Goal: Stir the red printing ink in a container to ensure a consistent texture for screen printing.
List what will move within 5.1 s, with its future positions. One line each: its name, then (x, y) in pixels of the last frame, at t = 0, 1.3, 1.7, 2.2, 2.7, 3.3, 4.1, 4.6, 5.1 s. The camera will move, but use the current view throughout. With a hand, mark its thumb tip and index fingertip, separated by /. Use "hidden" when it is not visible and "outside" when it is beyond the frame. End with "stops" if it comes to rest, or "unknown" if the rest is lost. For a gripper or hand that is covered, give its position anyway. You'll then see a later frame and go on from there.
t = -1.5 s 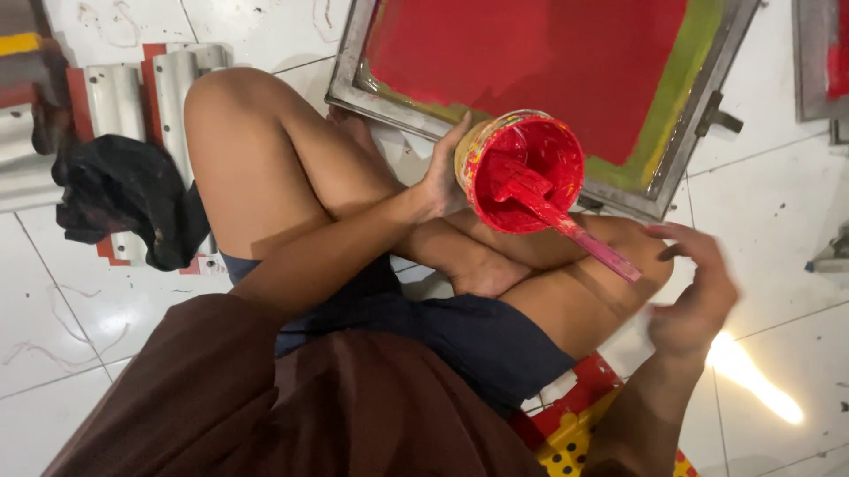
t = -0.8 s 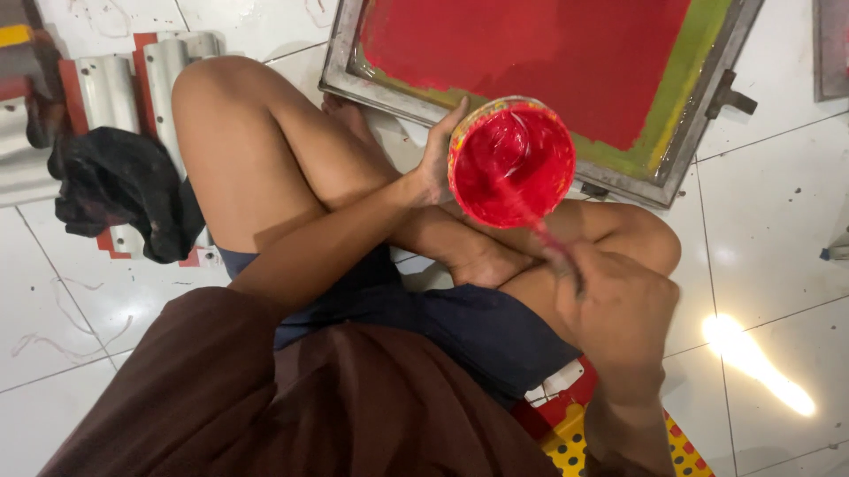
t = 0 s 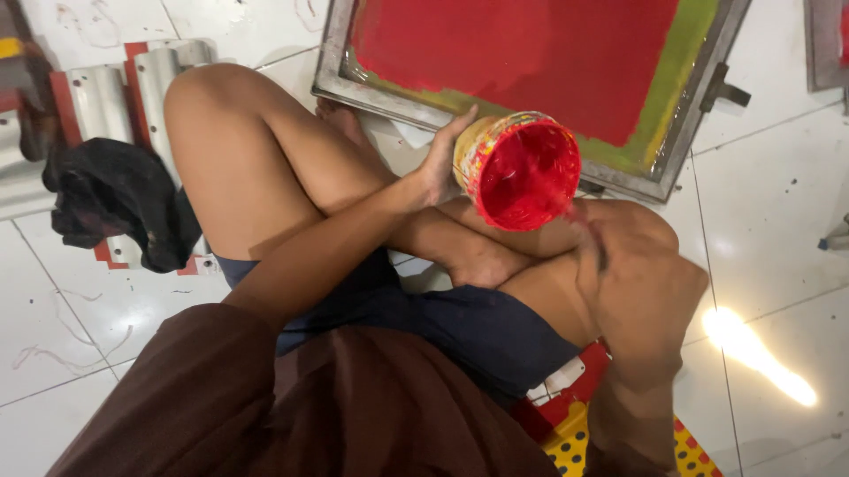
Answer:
tub of red ink: (519, 170) (503, 180) (504, 166) (505, 178) (511, 195) (527, 205) (530, 198) (517, 200) (524, 194)
pink-handled spatula: (570, 212) (606, 192) (573, 216) (558, 235) (561, 224) (576, 241) (604, 231) (585, 196) (593, 184)
left hand: (475, 105)/(509, 134) (489, 129)/(529, 149) (482, 124)/(526, 147) (478, 123)/(527, 151) (481, 125)/(526, 160) (488, 137)/(538, 167) (497, 136)/(537, 171) stops
right hand: (584, 226)/(600, 233) (597, 207)/(604, 199) (592, 230)/(583, 224) (572, 246)/(558, 234) (559, 236)/(556, 223) (645, 259)/(612, 288) (749, 251)/(654, 275) outside/(836, 96) (768, 209)/(700, 128)

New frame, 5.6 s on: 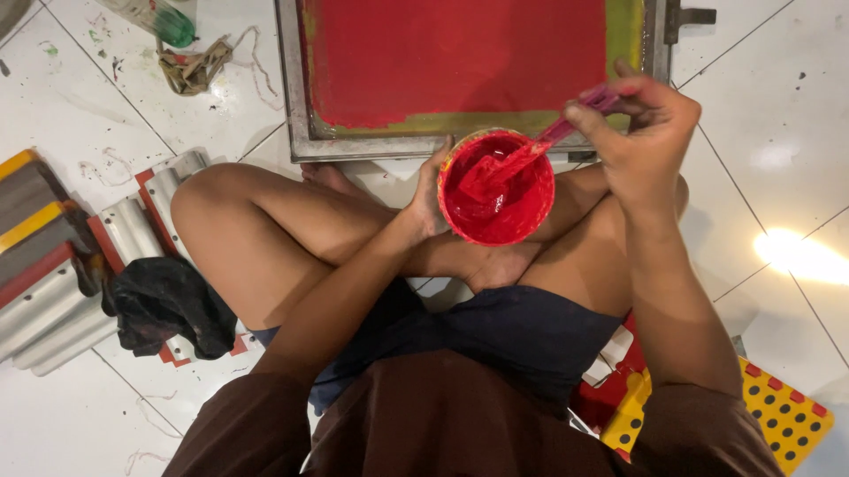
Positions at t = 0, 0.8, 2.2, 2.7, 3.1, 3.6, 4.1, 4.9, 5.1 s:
tub of red ink: (496, 187) (500, 187) (504, 190) (503, 190) (512, 200) (497, 180) (491, 193) (504, 175) (483, 138)
pink-handled spatula: (541, 144) (541, 136) (545, 141) (546, 146) (558, 162) (530, 197) (543, 205) (531, 194) (518, 156)
left hand: (451, 137)/(500, 157) (452, 136)/(504, 155) (449, 135)/(498, 148) (450, 136)/(503, 147) (459, 140)/(507, 157) (457, 136)/(490, 149) (458, 140)/(493, 148) (448, 134)/(494, 141) (428, 107)/(455, 105)
right hand: (567, 102)/(592, 103) (532, 133)/(579, 54) (523, 120)/(577, 75) (621, 102)/(580, 57) (653, 83)/(602, 137) (648, 164)/(601, 208) (679, 237)/(627, 261) (613, 196)/(606, 242) (607, 140)/(588, 181)

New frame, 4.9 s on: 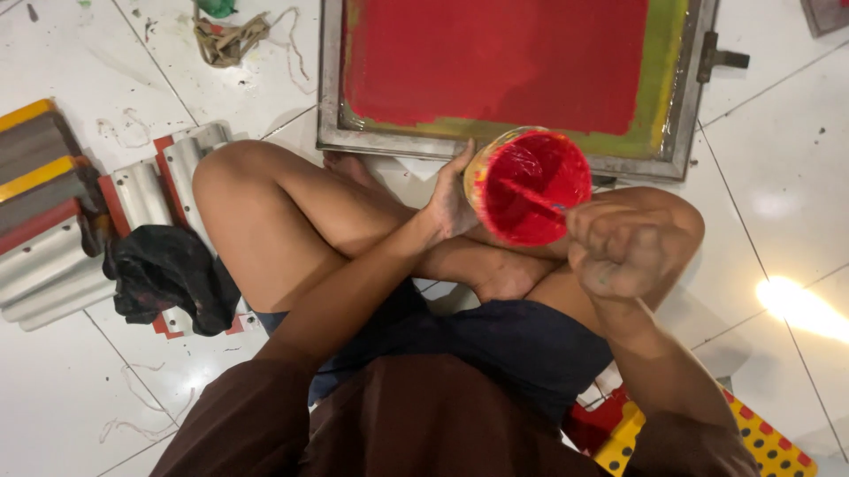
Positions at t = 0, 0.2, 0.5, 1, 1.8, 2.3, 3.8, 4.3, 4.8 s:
tub of red ink: (528, 187) (509, 148) (493, 126) (461, 127) (478, 133) (478, 138) (480, 136) (481, 143) (482, 133)
pink-handled spatula: (554, 208) (543, 170) (522, 125) (492, 136) (516, 132) (515, 128) (499, 138) stops
left hand: (473, 139)/(517, 152) (455, 110)/(482, 112) (431, 99)/(448, 103) (383, 134)/(406, 108) (450, 178)/(459, 115) (452, 182)/(461, 116) (459, 183)/(467, 102) (453, 184)/(472, 95) (455, 178)/(466, 114)
right hand: (638, 220)/(622, 265) (635, 166)/(608, 203) (602, 78)/(582, 134) (538, 103)/(523, 151) (554, 84)/(548, 148) (562, 89)/(550, 149) (544, 82)/(546, 141) (552, 83)/(545, 137) (544, 96)/(545, 150)

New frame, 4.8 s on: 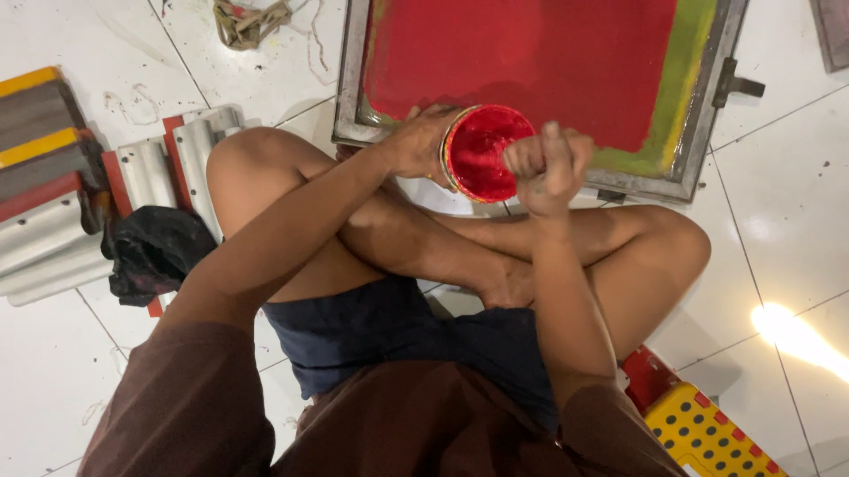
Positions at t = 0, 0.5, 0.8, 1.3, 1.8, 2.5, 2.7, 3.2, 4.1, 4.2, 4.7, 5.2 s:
pink-handled spatula: (505, 154) (525, 158) (529, 161) (528, 151) (509, 159) (515, 158) (514, 150) (525, 157) (518, 160) (532, 161) (522, 146) (527, 154)
left hand: (455, 195)/(470, 130) (460, 197)/(474, 122) (465, 196)/(479, 117) (461, 194)/(486, 115) (457, 199)/(478, 112) (461, 197)/(483, 113) (457, 196)/(481, 113) (461, 197)/(482, 113) (459, 195)/(481, 113) (463, 191)/(472, 128) stops
right hand: (552, 123)/(548, 177) (577, 115)/(550, 166) (596, 108)/(575, 161) (567, 136)/(598, 125) (563, 108)/(570, 158) (569, 105)/(573, 158) (582, 135)/(556, 177) (595, 102)/(582, 148) (592, 107)/(579, 161) (605, 108)/(581, 165) (596, 119)/(561, 166) (596, 95)/(578, 151)

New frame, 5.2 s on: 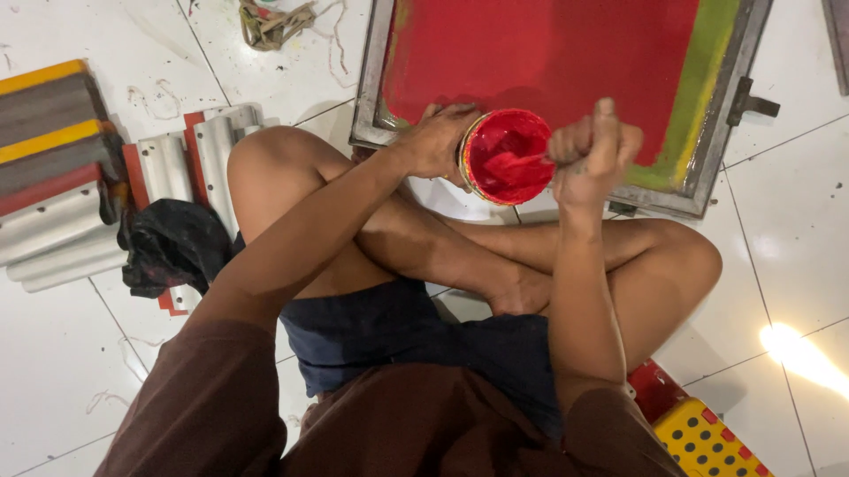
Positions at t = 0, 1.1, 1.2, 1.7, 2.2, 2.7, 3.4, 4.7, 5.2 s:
pink-handled spatula: (539, 159) (525, 141) (525, 155) (521, 140) (533, 149) (528, 156) (546, 160) (532, 167) (528, 166)
left hand: (471, 193)/(482, 136) (464, 190)/(486, 122) (463, 190)/(484, 124) (475, 192)/(503, 124) (471, 192)/(494, 134) (468, 192)/(489, 130) stops
right hand: (610, 103)/(589, 158) (604, 104)/(572, 156) (587, 90)/(574, 149) (582, 106)/(557, 155) (568, 105)/(546, 159) (541, 137)/(561, 103) (562, 141)/(567, 149) (543, 149)/(547, 162) (540, 144)/(540, 154)

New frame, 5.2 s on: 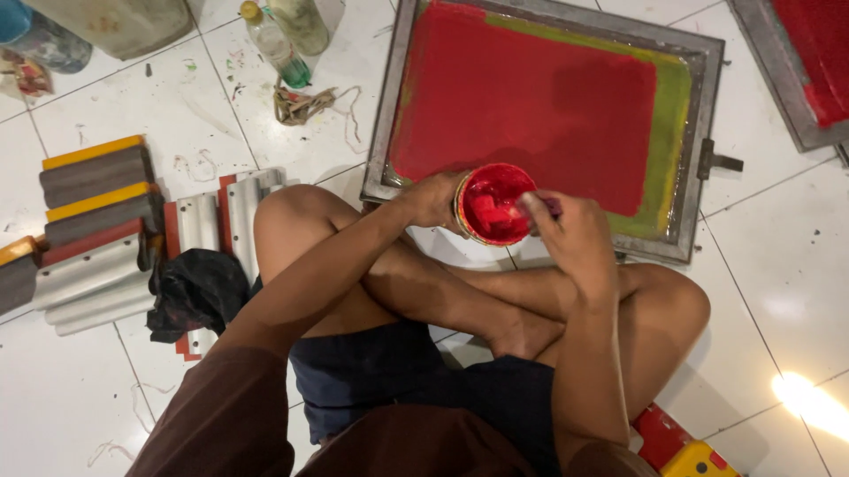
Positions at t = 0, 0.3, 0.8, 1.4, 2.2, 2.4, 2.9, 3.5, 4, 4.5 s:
pink-handled spatula: (517, 212) (532, 193) (528, 197) (518, 210) (535, 199) (524, 213) (528, 213) (540, 205) stops
right hand: (525, 192)/(528, 202) (543, 182)/(542, 192) (538, 184)/(543, 198) (521, 201)/(520, 203) (544, 185)/(551, 193) (532, 197)/(537, 204) (538, 186)/(540, 206) (556, 188)/(561, 196) (555, 191)/(557, 201) (542, 191)/(551, 198)

